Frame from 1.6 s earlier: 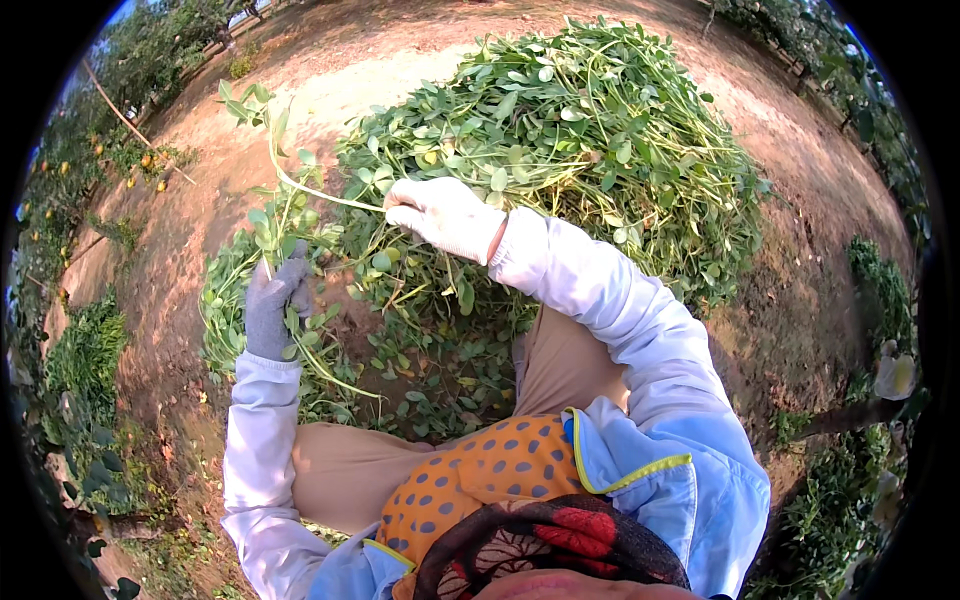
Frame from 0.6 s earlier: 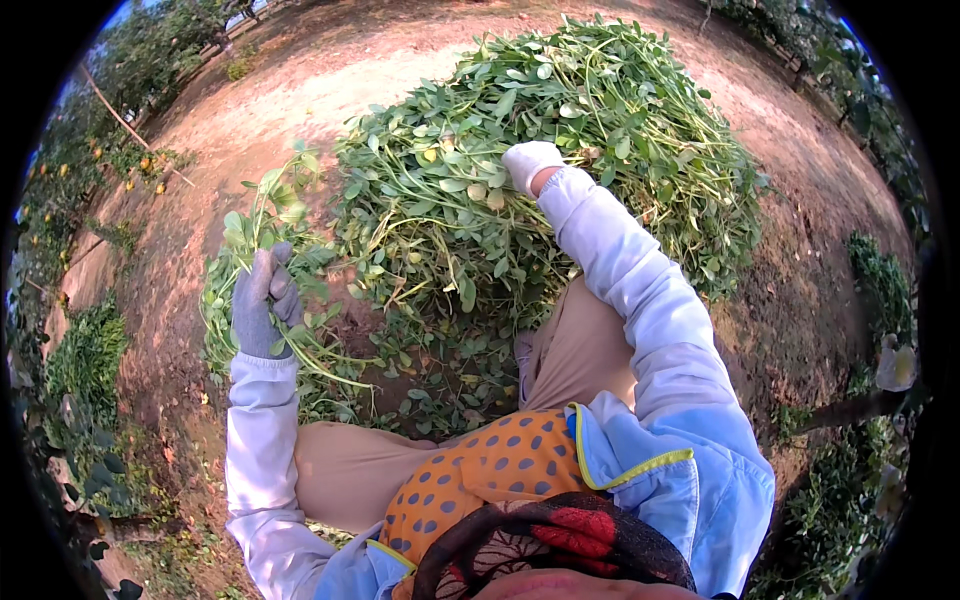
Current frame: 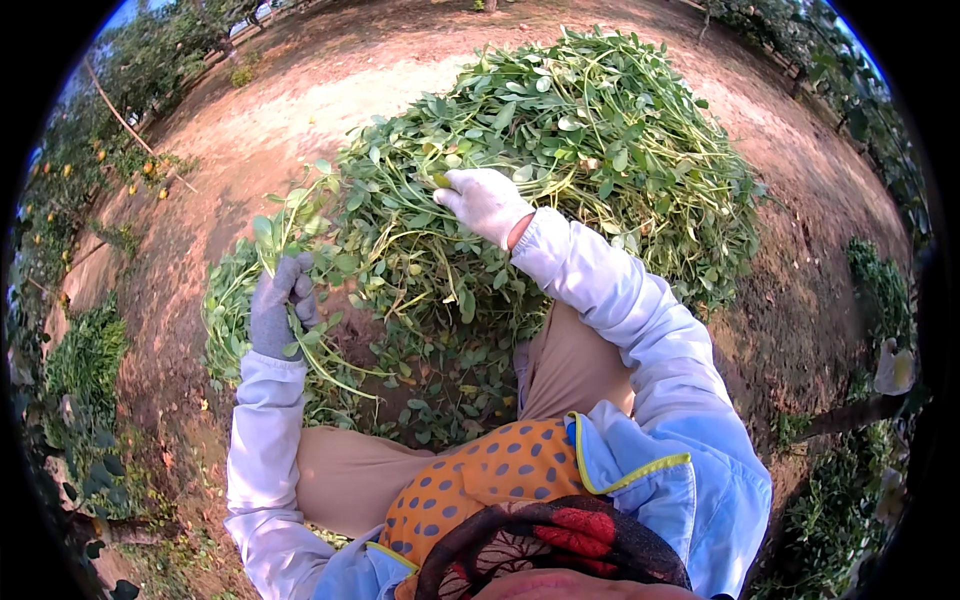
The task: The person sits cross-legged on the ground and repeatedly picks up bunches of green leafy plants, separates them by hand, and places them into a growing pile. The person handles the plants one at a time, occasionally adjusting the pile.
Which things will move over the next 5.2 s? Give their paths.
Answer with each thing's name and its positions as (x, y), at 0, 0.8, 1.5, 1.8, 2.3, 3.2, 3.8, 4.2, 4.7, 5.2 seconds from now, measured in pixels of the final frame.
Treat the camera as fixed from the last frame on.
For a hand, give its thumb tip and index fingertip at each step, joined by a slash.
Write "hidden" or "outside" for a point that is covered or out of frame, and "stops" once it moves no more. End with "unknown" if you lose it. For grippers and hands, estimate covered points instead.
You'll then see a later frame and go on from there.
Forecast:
bunch of green leafy stems: (285, 258) (354, 276) (234, 291) (226, 286) (334, 299) (188, 285) (244, 290) (264, 289) (284, 283) (309, 303)
left hand: (290, 257)/(308, 259) (353, 269)/(381, 270) (215, 309)/(228, 297) (208, 307)/(235, 294) (345, 323)/(356, 301) (176, 296)/(192, 277) (238, 298)/(252, 297) (275, 294)/(287, 294) (296, 281)/(307, 279) (324, 282)/(338, 283)
right hand: (436, 196)/(452, 194) (384, 375)/(383, 362) (487, 161)/(493, 155) (493, 191)/(496, 183) (371, 323)/(368, 305) (433, 177)/(437, 169) (509, 182)/(508, 174) (454, 190)/(453, 189) (382, 307)/(373, 284) (396, 414)/(390, 400)

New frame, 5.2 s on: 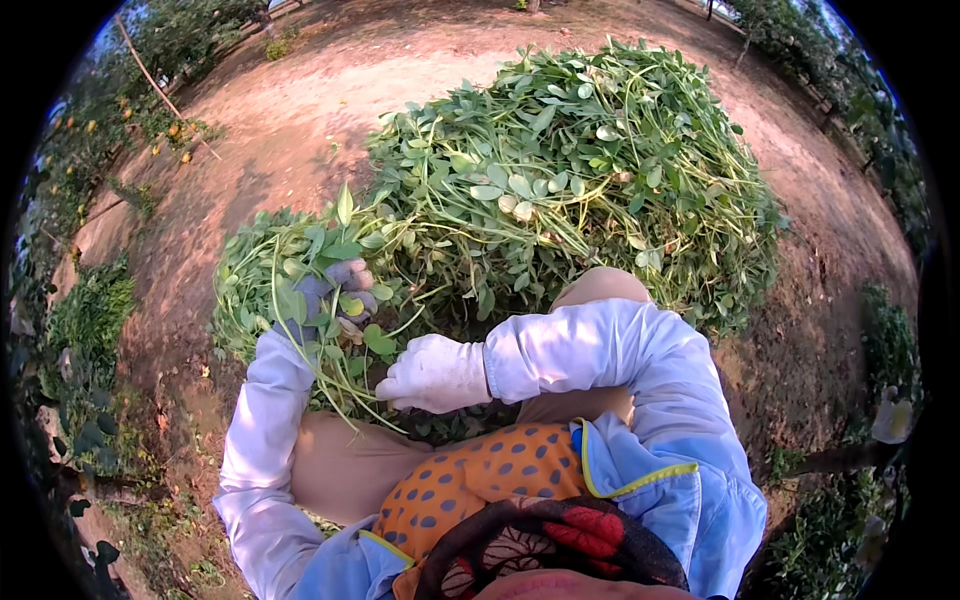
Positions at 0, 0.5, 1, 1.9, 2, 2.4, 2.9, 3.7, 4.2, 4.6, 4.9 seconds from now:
bunch of green leafy stems: (322, 285) (293, 278) (215, 275) (281, 285) (292, 286) (298, 298) (320, 313) (258, 307) (245, 306) (248, 290) (248, 290)
left hand: (340, 266)/(354, 268) (278, 254)/(300, 242) (218, 273)/(222, 285) (283, 269)/(296, 272) (281, 262)/(302, 267) (286, 278)/(300, 267) (321, 335)/(308, 303) (262, 341)/(243, 350) (258, 355)/(241, 340) (272, 308)/(262, 308) (341, 329)/(329, 323)
right hand: (401, 407)/(396, 392) (394, 359)/(385, 346) (462, 200)/(469, 192) (382, 259)/(382, 255) (366, 310)/(365, 302) (382, 383)/(379, 375) (420, 342)/(416, 326) (437, 313)/(429, 296) (426, 315)/(414, 299) (354, 302)/(306, 247) (292, 440)/(194, 435)

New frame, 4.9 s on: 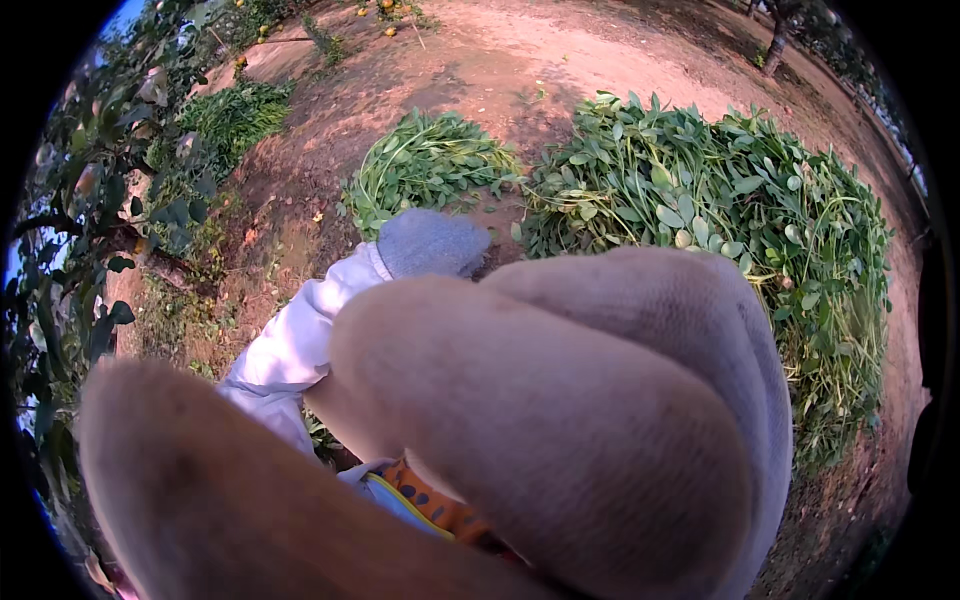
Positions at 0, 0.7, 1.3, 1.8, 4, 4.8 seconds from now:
bunch of green stems with yellow leaves: hidden hidden hidden hidden (500, 213) (390, 195)
left hand: (471, 263)/(461, 252) (433, 283)/(429, 272) (425, 299)/(432, 280) (428, 293)/(431, 277) (465, 211)/(504, 214) (386, 166)/(400, 168)
right hand: (421, 341)/(355, 285) (641, 160)/(632, 118) (689, 215)/(694, 213) (669, 229)/(679, 225) (509, 306)/(519, 283) (637, 188)/(641, 181)

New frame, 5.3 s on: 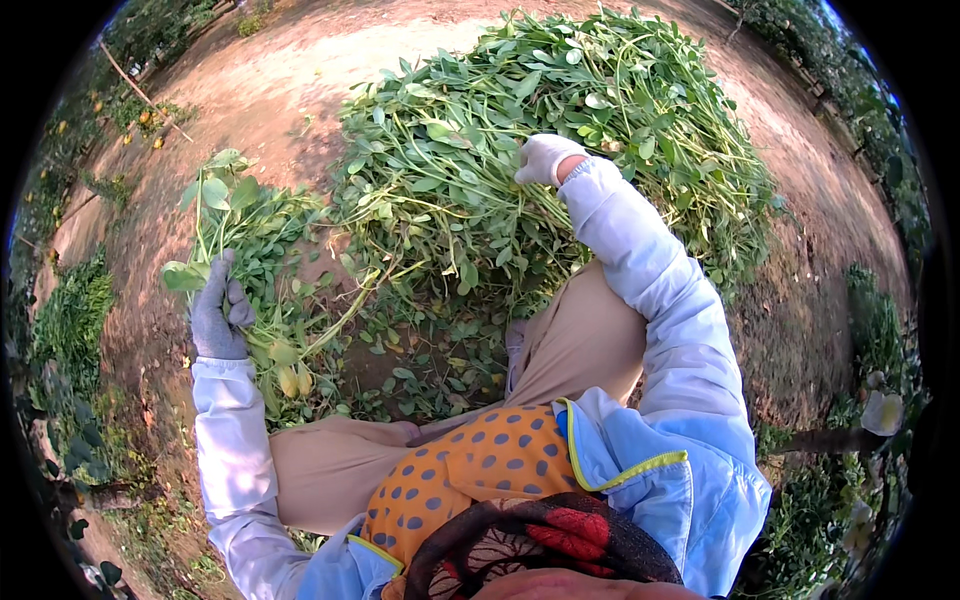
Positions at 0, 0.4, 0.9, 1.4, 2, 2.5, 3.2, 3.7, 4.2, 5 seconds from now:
bunch of green stems with yellow leaves: (228, 277) (229, 277) (230, 280) (238, 276) (246, 272) (243, 276) (245, 278) (257, 271) (273, 271) (234, 285)
left hand: (215, 262)/(230, 254) (223, 262)/(238, 258) (230, 263)/(245, 262) (240, 260)/(248, 261) (248, 258)/(253, 269) (252, 260)/(254, 269) (255, 263)/(260, 264) (257, 257)/(270, 254) (258, 255)/(292, 231) (211, 252)/(232, 238)
right hand: (519, 177)/(527, 166) (505, 168)/(523, 164) (512, 171)/(523, 164) (507, 163)/(509, 160) (512, 130)/(519, 124) (486, 152)/(499, 146) (503, 109)/(513, 109) (412, 137)/(408, 126) (327, 297)/(305, 287) (467, 166)/(480, 151)

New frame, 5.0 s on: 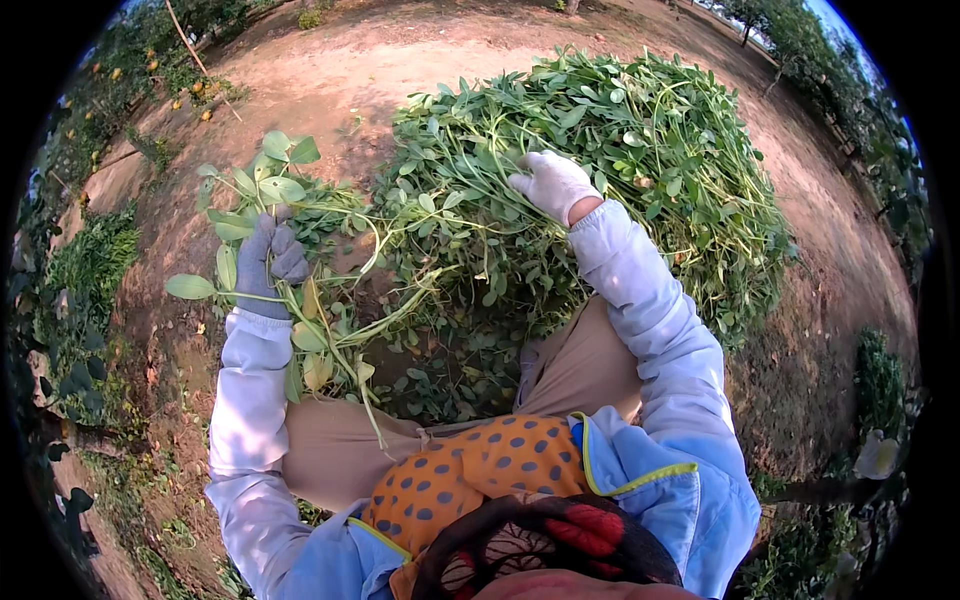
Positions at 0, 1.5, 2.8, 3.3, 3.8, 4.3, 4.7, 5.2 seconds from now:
bunch of green stems with yellow leaves: (278, 252) (261, 236) (353, 234) (260, 230) (271, 238) (274, 242) (281, 234) (283, 241)
left hand: (262, 217)/(284, 208) (251, 212)/(263, 221) (367, 225)/(383, 215) (242, 210)/(259, 214) (255, 211)/(269, 219) (262, 214)/(276, 225) (266, 209)/(282, 220) (270, 213)/(285, 226)
right hand: (508, 183)/(520, 171) (480, 175)/(488, 172) (382, 271)/(387, 260) (510, 157)/(517, 155) (529, 181)/(532, 177) (530, 208)/(538, 189) (508, 199)/(519, 183) (539, 159)/(553, 151)

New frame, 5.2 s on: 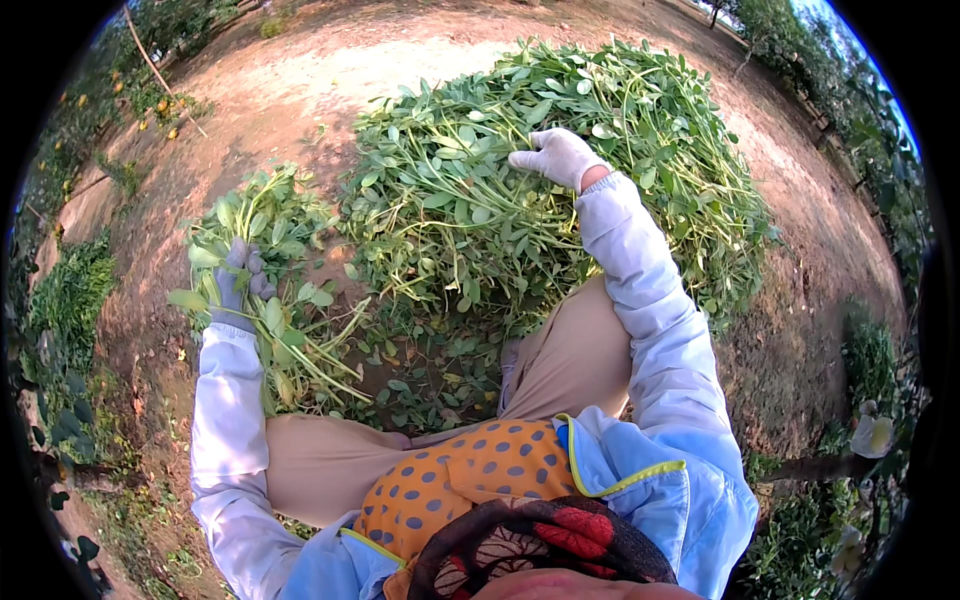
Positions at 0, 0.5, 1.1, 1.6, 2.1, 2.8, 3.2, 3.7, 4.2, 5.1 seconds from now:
bunch of green stems with yellow leaves: (252, 264) (270, 257) (345, 234) (266, 248) (244, 257) (256, 254) (262, 255) (260, 264) (264, 277) (139, 354)
left hand: (237, 236)/(253, 247) (254, 226)/(276, 236) (376, 274)/(345, 228) (271, 236)/(271, 225) (238, 238)/(234, 233) (258, 244)/(257, 239) (268, 246)/(265, 237) (271, 242)/(275, 234) (277, 234)/(296, 230) (159, 350)/(143, 359)
right hand: (510, 159)/(524, 149) (439, 176)/(449, 192) (350, 238)/(355, 247) (439, 155)/(432, 152) (523, 207)/(509, 193) (498, 176)/(501, 169) (485, 177)/(488, 178) (445, 117)/(423, 139) (343, 232)/(338, 247) (362, 203)/(358, 208)

